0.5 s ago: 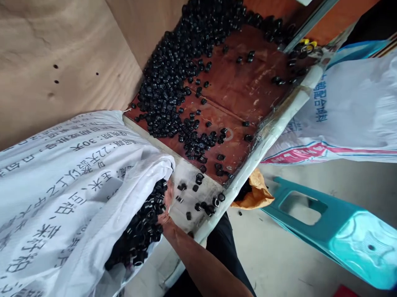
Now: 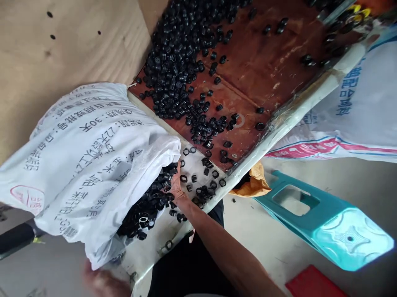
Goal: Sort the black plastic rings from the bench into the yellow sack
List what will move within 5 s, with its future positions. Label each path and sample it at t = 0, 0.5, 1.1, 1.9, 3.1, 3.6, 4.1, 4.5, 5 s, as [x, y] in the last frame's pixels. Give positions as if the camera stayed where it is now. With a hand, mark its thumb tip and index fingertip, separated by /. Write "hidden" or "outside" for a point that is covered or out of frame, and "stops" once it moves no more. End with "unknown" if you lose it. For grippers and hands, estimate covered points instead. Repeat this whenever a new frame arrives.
white woven sack with black print and red stamp: hidden [89, 168] [87, 172] [90, 183] hidden [115, 176] [100, 168] [94, 174] [94, 174]
bunch of black plastic rings: hidden [164, 195] [171, 192] [162, 209] [162, 209] [162, 209] [162, 209] [162, 209] [172, 192]

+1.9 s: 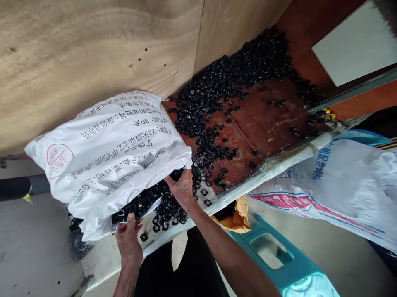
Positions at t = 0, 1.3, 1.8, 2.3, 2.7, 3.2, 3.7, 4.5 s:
white woven sack with black print and red stamp: [110, 161] hidden [129, 163] [119, 152] [112, 155] stops
bunch of black plastic rings: [158, 205] [158, 205] [158, 205] [158, 205] [158, 205] [171, 193] [163, 200] [163, 200]

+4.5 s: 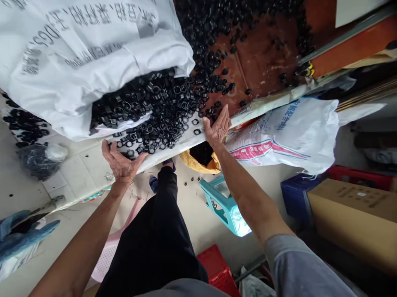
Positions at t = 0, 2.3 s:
right hand: [205, 118]/[224, 106] [194, 183]/[200, 176]

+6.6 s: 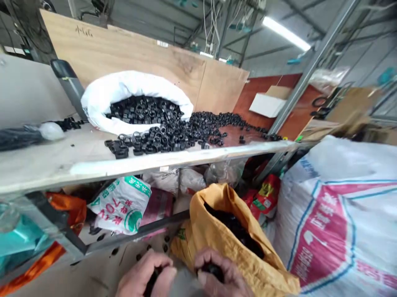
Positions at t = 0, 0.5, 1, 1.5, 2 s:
right hand: [200, 283]/[197, 277] [192, 129]/[194, 130] [164, 246]/[166, 239] [164, 251]/[165, 249] [149, 251]/[153, 251]

